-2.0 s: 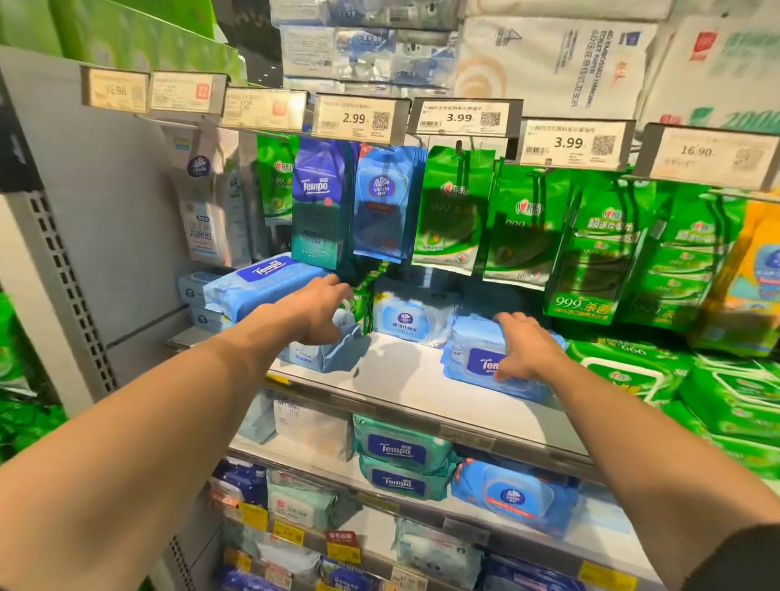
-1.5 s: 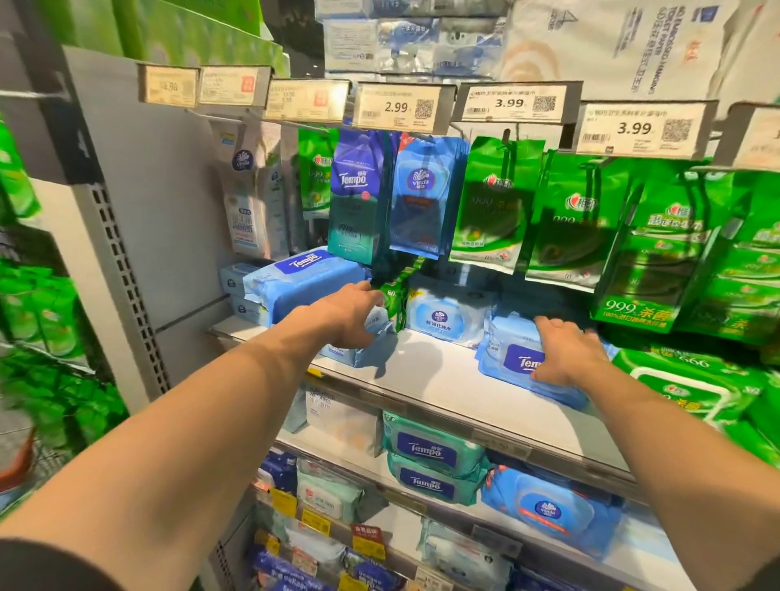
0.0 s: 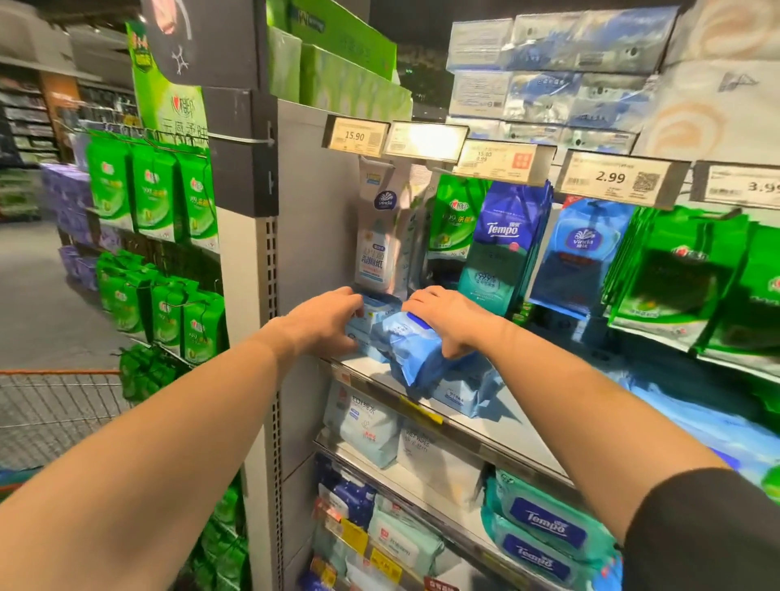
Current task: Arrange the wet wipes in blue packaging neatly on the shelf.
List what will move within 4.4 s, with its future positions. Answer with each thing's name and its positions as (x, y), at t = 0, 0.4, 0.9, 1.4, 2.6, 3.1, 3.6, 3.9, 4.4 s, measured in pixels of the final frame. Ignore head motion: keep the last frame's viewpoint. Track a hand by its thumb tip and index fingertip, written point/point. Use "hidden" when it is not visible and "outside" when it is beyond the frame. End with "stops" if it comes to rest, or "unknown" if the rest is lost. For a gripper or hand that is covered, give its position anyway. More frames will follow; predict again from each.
blue Tempo wet wipes pack: (418, 347) (437, 384) (594, 428) (680, 464) (677, 464) (711, 482) stops
light blue Vinda wet wipes pack: (468, 388) (468, 388) (468, 388) (468, 388) (450, 368) (451, 371) (445, 368) (521, 383) (551, 391)
left hand: (359, 344)/(360, 318) (387, 353)/(394, 323) (494, 394)/(491, 362) (510, 418)/(515, 373) (504, 420)/(493, 381) (407, 368)/(410, 337) (378, 362)/(386, 329) (431, 367)/(434, 332) (451, 378)/(454, 349)
right hand: (440, 351)/(406, 308) (488, 408)/(441, 356) (655, 511)/(622, 405) (653, 520)/(675, 419) (658, 498)/(690, 421) (470, 401)/(497, 360) (451, 400)/(479, 361) (536, 422)/(551, 363) (546, 422)/(567, 368)

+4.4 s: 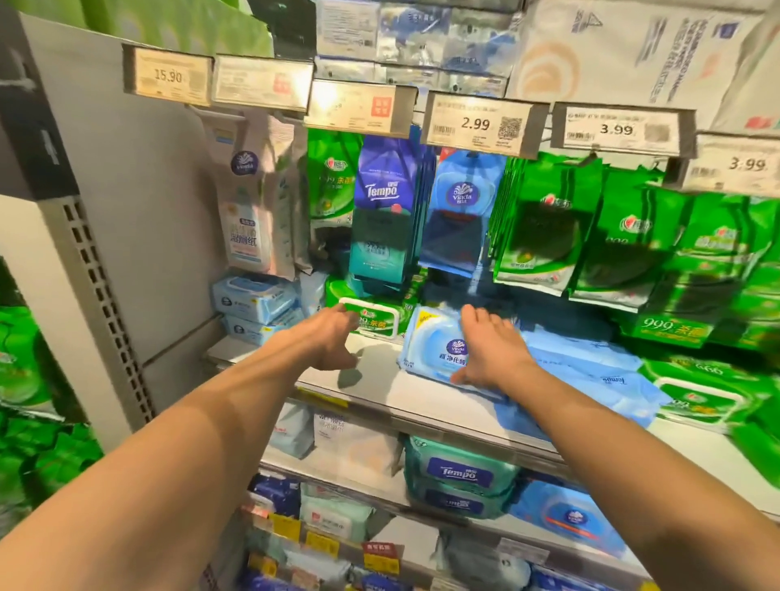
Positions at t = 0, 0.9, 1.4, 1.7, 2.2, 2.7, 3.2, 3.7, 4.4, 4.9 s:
teal and purple Tempo wipes pouch: hidden (373, 289) (375, 290) (358, 294) (329, 317) (322, 354) (330, 351) (301, 334) (352, 233) (354, 235)
left hand: (355, 356)/(355, 324) (376, 316)/(352, 284) (357, 296)/(357, 295) (334, 311)/(337, 310) (298, 350)/(298, 352) (260, 350)/(271, 359) (249, 344)/(251, 339) (245, 316)/(257, 308) (262, 301)/(284, 287) (286, 286)/(288, 275)
right hand: (451, 381)/(465, 324) (413, 363)/(437, 337) (426, 378)/(444, 359) (390, 334)/(418, 326) (385, 328)/(409, 341) (339, 330)/(349, 352) (299, 362)/(337, 355) (292, 370)/(317, 338) (349, 278)/(360, 236) (346, 262)/(369, 246)

